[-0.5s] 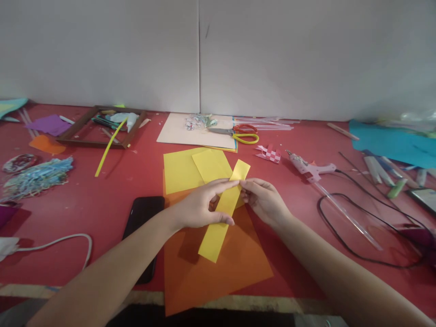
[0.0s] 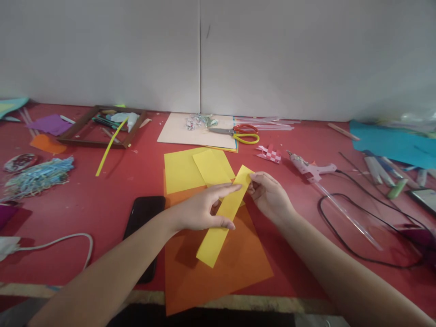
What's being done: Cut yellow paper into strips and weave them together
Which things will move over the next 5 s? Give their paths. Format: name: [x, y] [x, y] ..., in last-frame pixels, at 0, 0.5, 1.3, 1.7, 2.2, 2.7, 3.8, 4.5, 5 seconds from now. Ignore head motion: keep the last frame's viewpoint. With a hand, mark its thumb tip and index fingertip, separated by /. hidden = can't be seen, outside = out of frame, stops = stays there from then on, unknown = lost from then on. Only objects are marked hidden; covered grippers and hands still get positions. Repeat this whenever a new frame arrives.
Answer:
long yellow paper strip: [225, 214] [232, 209] [258, 246] [256, 248] [254, 253] [229, 205] [211, 179] [186, 163] [228, 218]
left hand: [239, 229]/[239, 185] [236, 220]/[228, 176] [233, 202]/[224, 207] [232, 204]/[222, 209] [231, 200]/[225, 207] [208, 167]/[205, 175] [216, 168]/[212, 174] [206, 160]/[194, 176] [235, 229]/[231, 216]
right hand: [250, 174]/[255, 179] [257, 169]/[260, 174] [234, 195]/[233, 198] [230, 198]/[233, 200] [231, 198]/[234, 200] [232, 196]/[235, 199] [235, 192]/[238, 196] [238, 195]/[240, 197] [239, 184]/[235, 194]

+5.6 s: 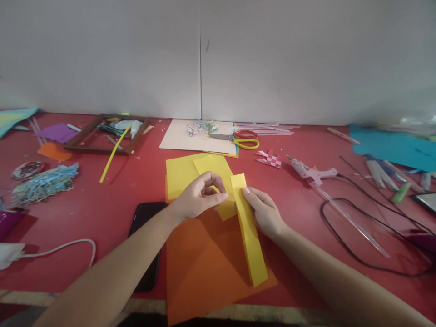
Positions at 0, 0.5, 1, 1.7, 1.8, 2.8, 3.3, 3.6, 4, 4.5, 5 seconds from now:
long yellow paper strip: [248, 229] [246, 229] [232, 241] [239, 248] [252, 237] [242, 255] [242, 256] [243, 256] [243, 255] [242, 253] [248, 250]
left hand: [228, 195]/[221, 190] [234, 212]/[225, 199] [229, 193]/[221, 199] [230, 191]/[221, 185] [230, 195]/[223, 186] [229, 199]/[225, 206] [229, 198]/[229, 204] [230, 198]/[229, 204] [230, 198]/[229, 204] [228, 194]/[226, 200] [229, 193]/[227, 200]
right hand: [242, 188]/[237, 200] [240, 189]/[236, 204] [231, 204]/[246, 218] [238, 193]/[234, 183] [235, 194]/[234, 183] [231, 198]/[233, 202] [232, 199]/[234, 203] [233, 199]/[235, 203] [234, 199]/[236, 203] [236, 197]/[243, 205] [238, 195]/[245, 203]

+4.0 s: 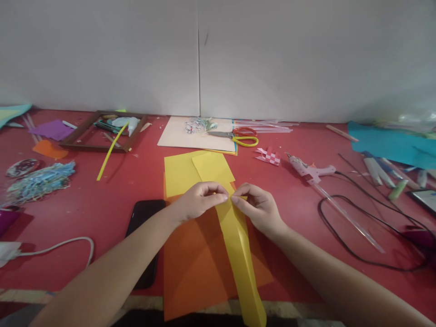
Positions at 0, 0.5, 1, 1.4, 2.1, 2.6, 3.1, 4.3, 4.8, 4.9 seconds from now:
long yellow paper strip: [240, 253] [240, 250] [246, 247] [240, 247] [243, 238] [229, 231] [230, 227] [232, 213] stops
left hand: [228, 196]/[228, 202] [226, 192]/[224, 197] [228, 190]/[226, 197] [228, 189]/[217, 198] [229, 196]/[216, 199] [228, 192]/[207, 197] [227, 188]/[208, 196] [229, 190]/[223, 197] [228, 189]/[219, 198] [228, 188]/[219, 197]
right hand: [233, 196]/[235, 201] [234, 195]/[241, 203] [236, 193]/[243, 201] [236, 191]/[235, 195] [237, 188]/[244, 198] [237, 188]/[235, 191] [235, 191]/[237, 196] stops

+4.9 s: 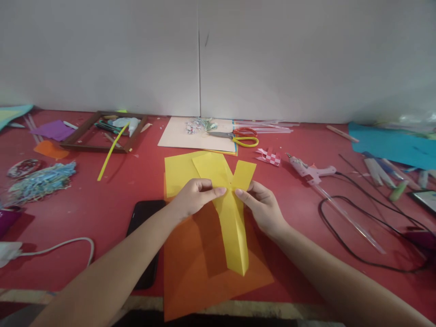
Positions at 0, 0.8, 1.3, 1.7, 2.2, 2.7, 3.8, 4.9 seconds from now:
long yellow paper strip: [233, 215] [232, 215] [238, 214] [235, 208] [237, 203] [236, 206] [239, 192] [235, 188]
left hand: [228, 188]/[219, 198] [229, 195]/[204, 199] [231, 200]/[220, 204] [228, 194]/[225, 194] [228, 191]/[221, 199] [227, 192]/[229, 194] [231, 197]/[226, 204] [230, 198]/[232, 193]

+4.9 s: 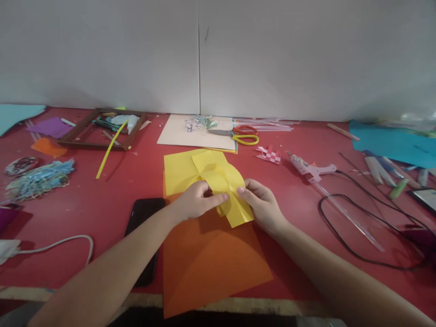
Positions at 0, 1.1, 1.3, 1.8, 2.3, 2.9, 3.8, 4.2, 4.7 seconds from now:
long yellow paper strip: [235, 186] [236, 182] [237, 180] [243, 177] [244, 173] [249, 173] [231, 197] [230, 186] [233, 198]
yellow paper strip: hidden hidden hidden [216, 182] [214, 175] [214, 173] [219, 190] [222, 200] [222, 200]
right hand: [238, 186]/[237, 192] [236, 187]/[237, 196] [236, 187]/[238, 195] [241, 182]/[240, 187] [241, 181]/[243, 188] [246, 178]/[246, 182] [240, 205]/[248, 218] [250, 179]/[251, 177] [229, 203]/[222, 197]

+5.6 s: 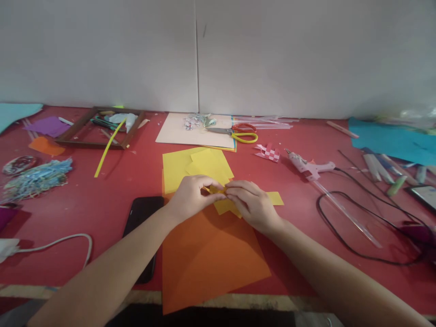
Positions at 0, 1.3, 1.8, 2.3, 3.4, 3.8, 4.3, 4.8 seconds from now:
long yellow paper strip: [235, 194] [279, 188] [281, 188] [279, 187] [274, 179] [275, 182] [276, 178] [276, 175]
left hand: [227, 195]/[225, 190] [227, 188]/[220, 180] [230, 190]/[222, 178] [229, 189]/[222, 179] [228, 193]/[219, 184] [226, 191]/[215, 184] [226, 191]/[214, 183] [220, 181]/[204, 174]
right hand: [232, 194]/[223, 194] [234, 187]/[234, 198] [231, 187]/[233, 197] [232, 186]/[234, 193] [229, 188]/[229, 195] [229, 188]/[230, 195] [230, 188]/[229, 191] [238, 179]/[238, 188]

